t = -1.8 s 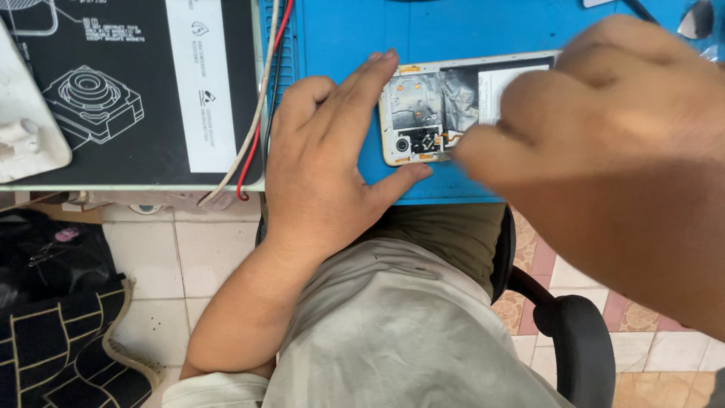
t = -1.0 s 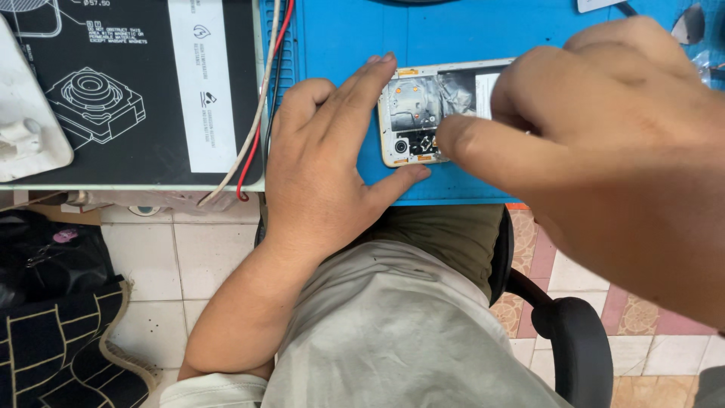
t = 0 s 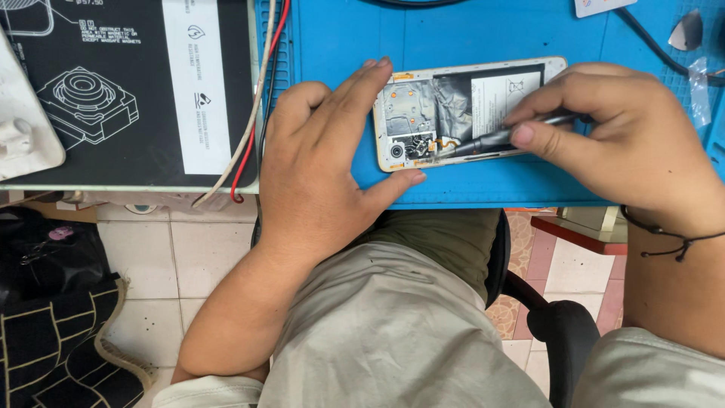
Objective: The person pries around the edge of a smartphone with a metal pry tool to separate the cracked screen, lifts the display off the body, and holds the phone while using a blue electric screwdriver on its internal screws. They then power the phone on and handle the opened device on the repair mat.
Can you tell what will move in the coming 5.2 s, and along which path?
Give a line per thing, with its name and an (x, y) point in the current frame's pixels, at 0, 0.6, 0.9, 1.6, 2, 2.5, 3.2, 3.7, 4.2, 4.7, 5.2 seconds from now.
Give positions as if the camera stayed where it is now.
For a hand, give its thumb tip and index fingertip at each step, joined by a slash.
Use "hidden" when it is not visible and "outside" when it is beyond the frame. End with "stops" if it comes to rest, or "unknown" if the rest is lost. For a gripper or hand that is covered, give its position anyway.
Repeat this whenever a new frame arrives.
metal precision screwdriver: (515, 134) (528, 115) (487, 109) (455, 107) hidden hidden (462, 90) (560, 76) (645, 139) (643, 138) (602, 148)
left hand: (412, 180)/(383, 64) (414, 182)/(384, 65) (413, 183)/(384, 65) (410, 186)/(383, 72) (416, 174)/(364, 46) (414, 182)/(371, 54) (416, 185)/(367, 54) (414, 173)/(370, 46) (408, 165)/(364, 55) stops
right hand: (519, 140)/(519, 121) (538, 117)/(543, 98) (506, 104)/(524, 82) (452, 105)/(475, 83) (435, 132)/(451, 104) (436, 134)/(392, 85) (473, 76)/(478, 68) (588, 68)/(574, 63) (668, 143)/(678, 119) (666, 138)/(668, 116) (622, 151)/(631, 100)

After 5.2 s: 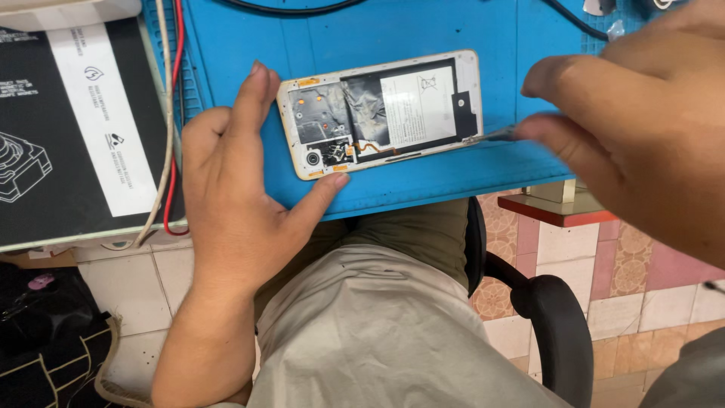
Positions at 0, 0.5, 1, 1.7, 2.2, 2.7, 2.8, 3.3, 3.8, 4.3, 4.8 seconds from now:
metal precision screwdriver: (512, 134) (521, 131) (537, 125) (565, 122) (538, 136) (548, 129) (541, 130) (562, 119) (598, 96) (563, 102) (576, 87)
left hand: (337, 174)/(253, 80) (336, 175)/(254, 78) (338, 174)/(258, 80) (337, 177)/(259, 79) (336, 176)/(258, 86) (338, 177)/(256, 84) (338, 177)/(260, 84) (339, 177)/(260, 85) (338, 178)/(265, 79) stops
right hand: (533, 134)/(527, 84) (549, 138)/(540, 74) (568, 140)/(564, 122) (568, 142)/(577, 118) (559, 140)/(564, 130) (542, 155)/(569, 126) (549, 154)/(565, 126) (554, 134)/(552, 77) (607, 96)/(609, 79) (581, 97)/(585, 89) (589, 84)/(616, 70)

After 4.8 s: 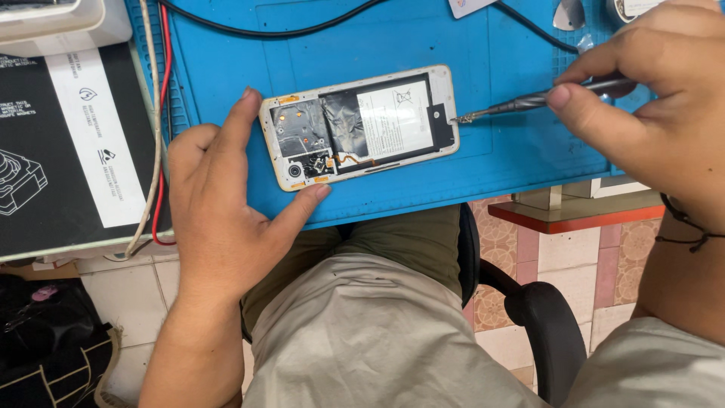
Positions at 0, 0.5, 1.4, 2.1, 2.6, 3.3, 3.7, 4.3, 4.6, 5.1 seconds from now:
metal precision screwdriver: (544, 99) (504, 110) (491, 111) (538, 85) (524, 87) (473, 97) (470, 102) (494, 83) (500, 90) (556, 67)
right hand: (556, 95)/(580, 82) (526, 104)/(569, 107) (515, 99)/(528, 67) (538, 90)/(547, 62) (526, 82)/(543, 61) (488, 91)/(499, 82) (489, 90)/(496, 60) (509, 95)/(485, 47) (514, 99)/(517, 72) (560, 71)/(579, 38)

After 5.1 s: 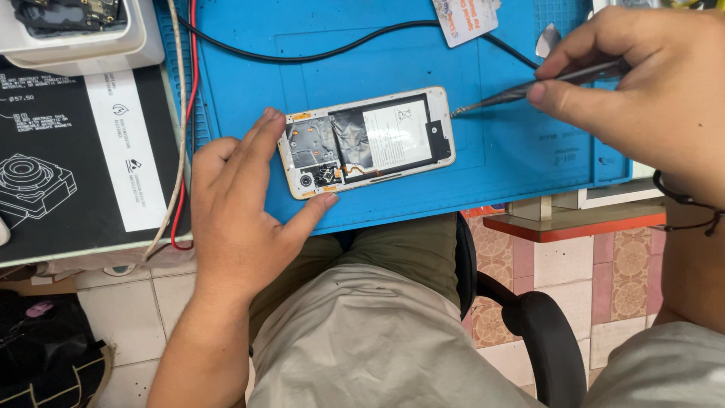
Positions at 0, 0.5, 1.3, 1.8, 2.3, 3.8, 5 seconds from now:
metal precision screwdriver: (538, 88) (532, 86) (491, 91) (514, 80) (527, 61) (523, 59) (487, 50)
right hand: (541, 92)/(557, 65) (537, 83)/(551, 65) (505, 69)/(496, 33) (528, 91)/(528, 68) (527, 63)/(541, 39) (529, 60)/(536, 37) (499, 56)/(472, 21)

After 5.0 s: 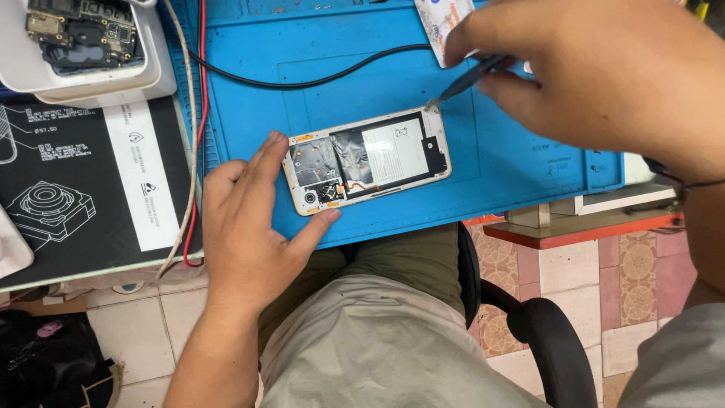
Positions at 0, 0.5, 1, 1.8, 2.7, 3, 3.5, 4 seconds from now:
metal precision screwdriver: (473, 75) (503, 100) (509, 132) (506, 121) (518, 112) (487, 112) (482, 113) (488, 104)
right hand: (485, 79)/(458, 49) (511, 90)/(513, 93) (520, 123)/(519, 124) (515, 112)/(517, 117) (522, 102)/(544, 99) (504, 112)/(522, 100) (496, 109)/(521, 98) (465, 128)/(481, 74)

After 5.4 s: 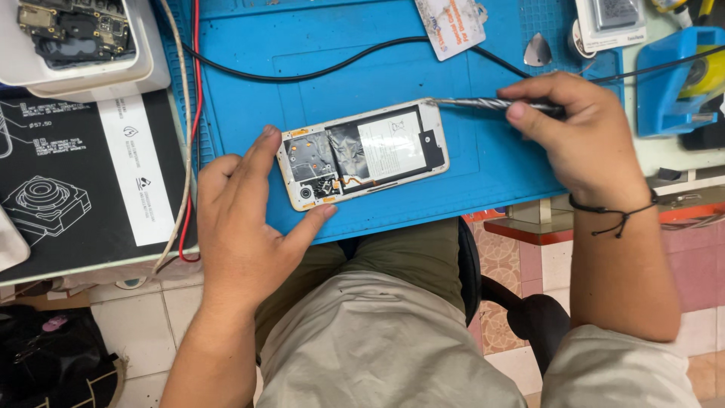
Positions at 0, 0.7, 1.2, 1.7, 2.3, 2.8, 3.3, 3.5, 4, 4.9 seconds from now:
metal precision screwdriver: (498, 104) (503, 121) (506, 154) (543, 110) (444, 116) (444, 116) (444, 116) (444, 116) (458, 106) (477, 114)
right hand: (512, 114)/(507, 98) (509, 131)/(506, 115) (512, 159)/(508, 144) (552, 128)/(563, 107) (454, 166)/(455, 142) (445, 172)/(445, 155) (442, 178)/(420, 159) (477, 123)/(470, 103) (493, 114)/(493, 105) (442, 145)/(438, 120)

